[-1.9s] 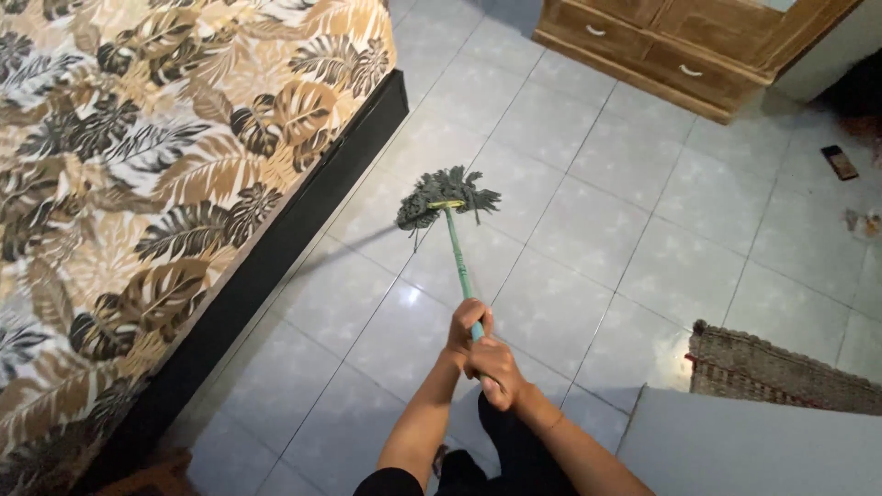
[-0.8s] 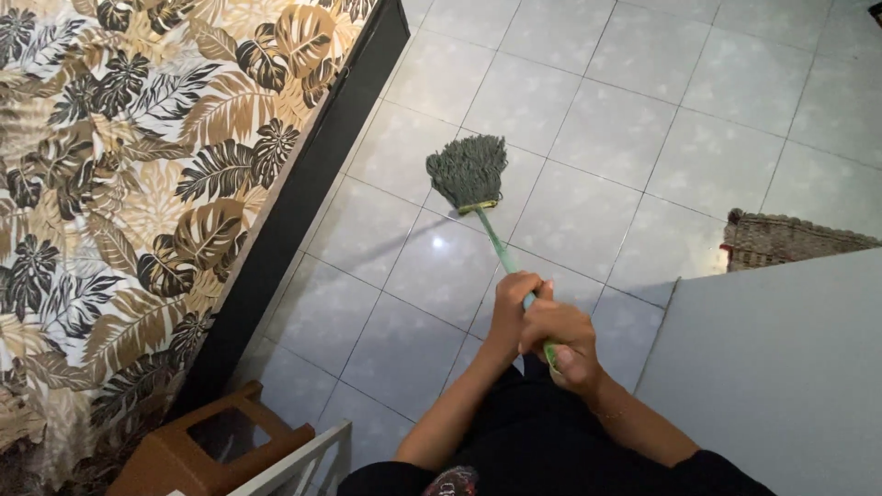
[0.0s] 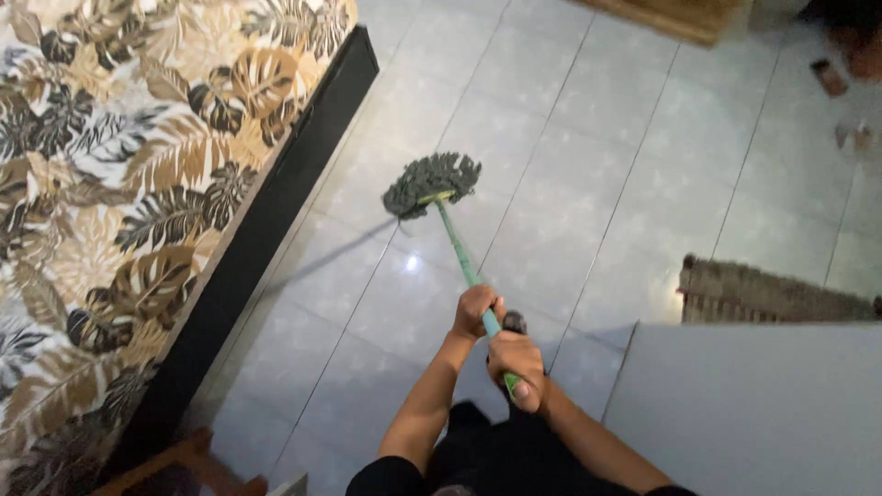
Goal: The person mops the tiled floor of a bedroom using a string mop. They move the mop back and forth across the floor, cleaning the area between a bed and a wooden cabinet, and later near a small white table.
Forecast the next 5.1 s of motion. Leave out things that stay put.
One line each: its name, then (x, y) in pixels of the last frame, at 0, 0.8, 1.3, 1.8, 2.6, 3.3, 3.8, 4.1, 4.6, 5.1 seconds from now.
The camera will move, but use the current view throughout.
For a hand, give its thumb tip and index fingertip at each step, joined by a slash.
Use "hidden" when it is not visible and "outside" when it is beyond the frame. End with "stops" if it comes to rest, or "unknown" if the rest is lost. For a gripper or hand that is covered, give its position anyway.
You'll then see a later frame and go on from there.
green-handled string mop: (458, 248) (490, 190) (541, 338) (498, 363) (404, 225) (491, 375) (544, 343) (522, 273) (464, 203) (493, 227)
left hand: (501, 297)/(489, 312) (522, 228)/(522, 238) (593, 321)/(589, 333) (550, 352)/(556, 362) (461, 226)/(456, 237) (548, 334)/(541, 332) (579, 334)/(583, 336) (557, 292)/(567, 286) (505, 224)/(509, 223) (517, 242)/(523, 240)
right hand: (521, 385)/(498, 384) (591, 273)/(551, 280) (762, 429)/(688, 415) outside/(677, 491) (516, 261)/(496, 281) (679, 404)/(611, 422) (753, 416)/(743, 451) (725, 299)/(712, 333) (602, 203)/(608, 234) (609, 213)/(632, 251)

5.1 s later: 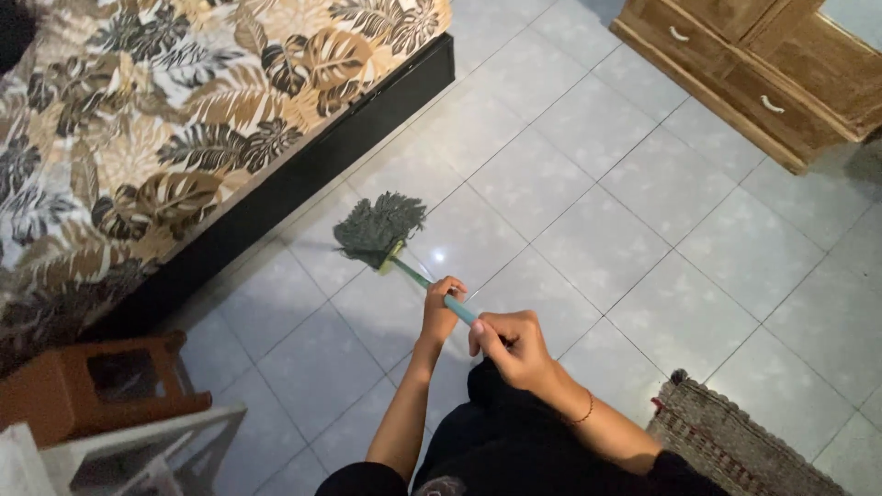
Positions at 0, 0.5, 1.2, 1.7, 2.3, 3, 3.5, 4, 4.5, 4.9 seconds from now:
green-handled string mop: (416, 277) (371, 394) (339, 338) (309, 265) (316, 328) (310, 418) (299, 339) (294, 286) (307, 341) (308, 408)
left hand: (461, 294)/(465, 295) (443, 387)/(452, 389) (414, 338)/(421, 330) (370, 265)/(372, 260) (381, 306)/(377, 311) (385, 384)/(392, 378) (368, 339)/(376, 332) (363, 303)/(368, 297) (370, 320)/(367, 319) (380, 376)/(387, 372)
right hand: (471, 318)/(483, 360) outside (414, 414)/(433, 441) (372, 296)/(395, 315) (336, 396)/(371, 409) outside (347, 439)/(372, 444) (360, 363)/(382, 365) (328, 404)/(366, 418) outside

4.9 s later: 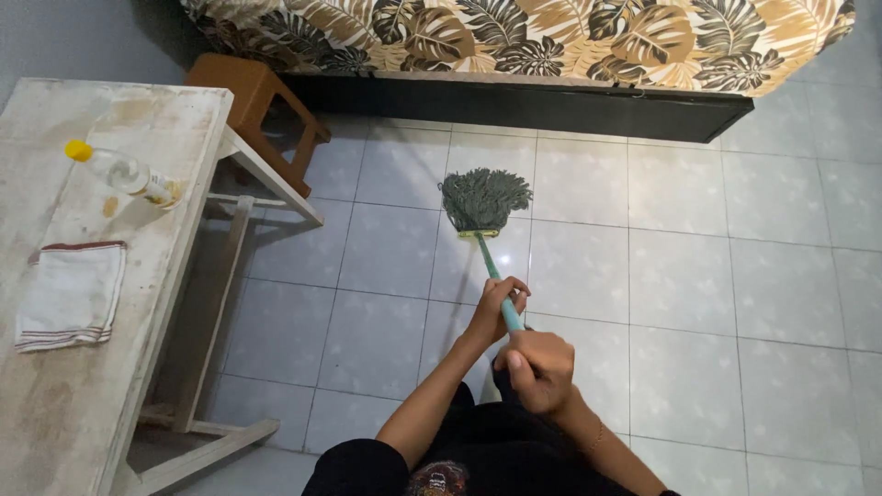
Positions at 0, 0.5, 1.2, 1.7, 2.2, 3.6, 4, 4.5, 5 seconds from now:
green-handled string mop: (489, 263) (495, 223) (498, 188) (472, 267) (459, 283) (471, 214) (462, 272) (458, 228) (465, 163)
left hand: (522, 294)/(528, 297) (522, 265)/(533, 270) (521, 241)/(528, 238) (512, 309)/(516, 305) (499, 324)/(506, 329) (507, 263)/(511, 254) (505, 310)/(510, 312) (493, 272)/(500, 271) (499, 209)/(504, 209)
right hand: (514, 350)/(502, 372) (536, 312)/(520, 326) (512, 281)/(512, 287) (507, 376)/(497, 373) (499, 418)/(490, 411) (519, 304)/(504, 304) (524, 376)/(500, 372) (508, 325)/(493, 326) (512, 244)/(500, 249)

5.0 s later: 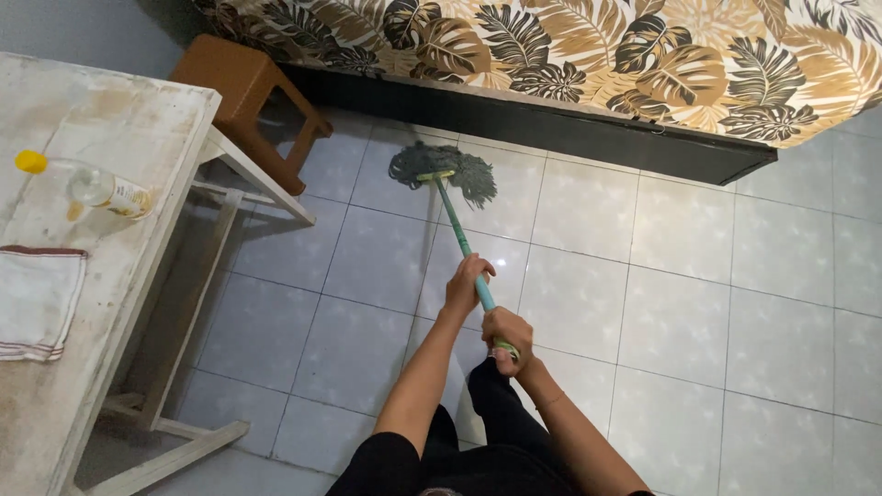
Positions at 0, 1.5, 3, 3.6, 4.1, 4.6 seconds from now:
green-handled string mop: (458, 229) (423, 345) (410, 365) (407, 376) (421, 257) (416, 240)
left hand: (491, 273)/(497, 273) (474, 387)/(481, 385) (466, 395)/(474, 390) (464, 412)/(483, 407) (463, 303)/(471, 305) (462, 289)/(453, 288)
right hand: (495, 350)/(482, 345) outside outside outside (468, 397)/(457, 392) (441, 369)/(449, 367)

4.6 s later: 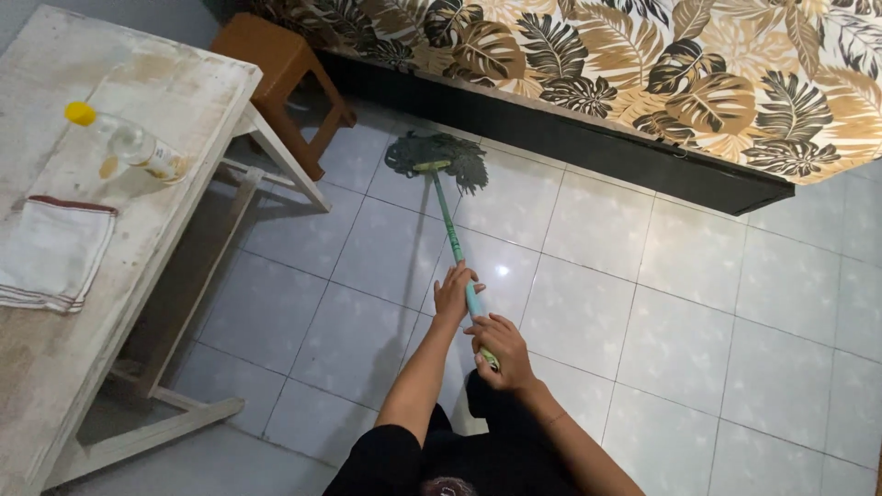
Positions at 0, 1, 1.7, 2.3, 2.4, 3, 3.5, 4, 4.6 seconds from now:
green-handled string mop: (451, 229) (430, 361) (487, 216) (480, 171) (479, 173) (498, 275) (543, 380) (559, 335) (528, 203)
left hand: (487, 283)/(477, 282) (489, 397)/(486, 402) (525, 266)/(523, 271) (514, 227)/(504, 232) (514, 231)/(505, 236) (528, 312)/(525, 302) (585, 390)/(578, 394) (600, 359)/(594, 375) (562, 246)/(558, 252)
right hand: (470, 355)/(475, 355) outside (572, 324)/(548, 329) (534, 274)/(521, 280) (539, 277)/(527, 285) (575, 391)/(552, 395) outside outside/(700, 488) (653, 288)/(636, 296)

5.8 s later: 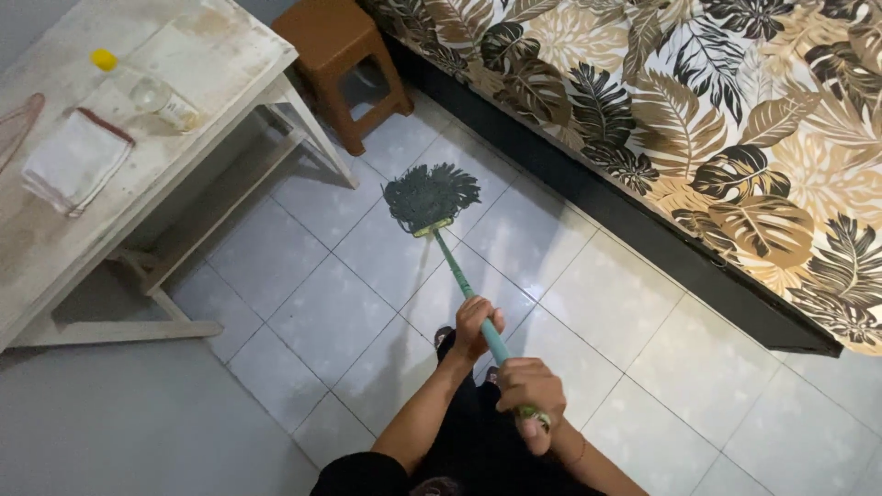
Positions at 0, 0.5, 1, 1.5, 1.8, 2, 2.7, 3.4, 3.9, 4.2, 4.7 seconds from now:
green-handled string mop: (455, 269) (395, 189) (391, 182) (450, 262) (509, 341) (527, 354) (465, 276) (399, 187) (425, 224) (456, 272) (508, 352)
left hand: (498, 309)/(491, 324) (441, 238)/(431, 252) (434, 232)/(424, 240) (495, 296)/(486, 307) (552, 351)/(542, 367) (570, 364)/(559, 380) (518, 305)/(506, 321) (444, 235)/(435, 242) (471, 265)/(462, 273) (501, 302)/(491, 313) (552, 367)/(540, 379)
right hand: (521, 421)/(500, 413) (423, 301)/(418, 305) (416, 282)/(409, 294) (517, 381)/(496, 387) (626, 491)/(585, 486) outside (566, 420)/(542, 408) (437, 292)/(427, 296) (479, 331)/(462, 341) (528, 396)/(503, 400) outside

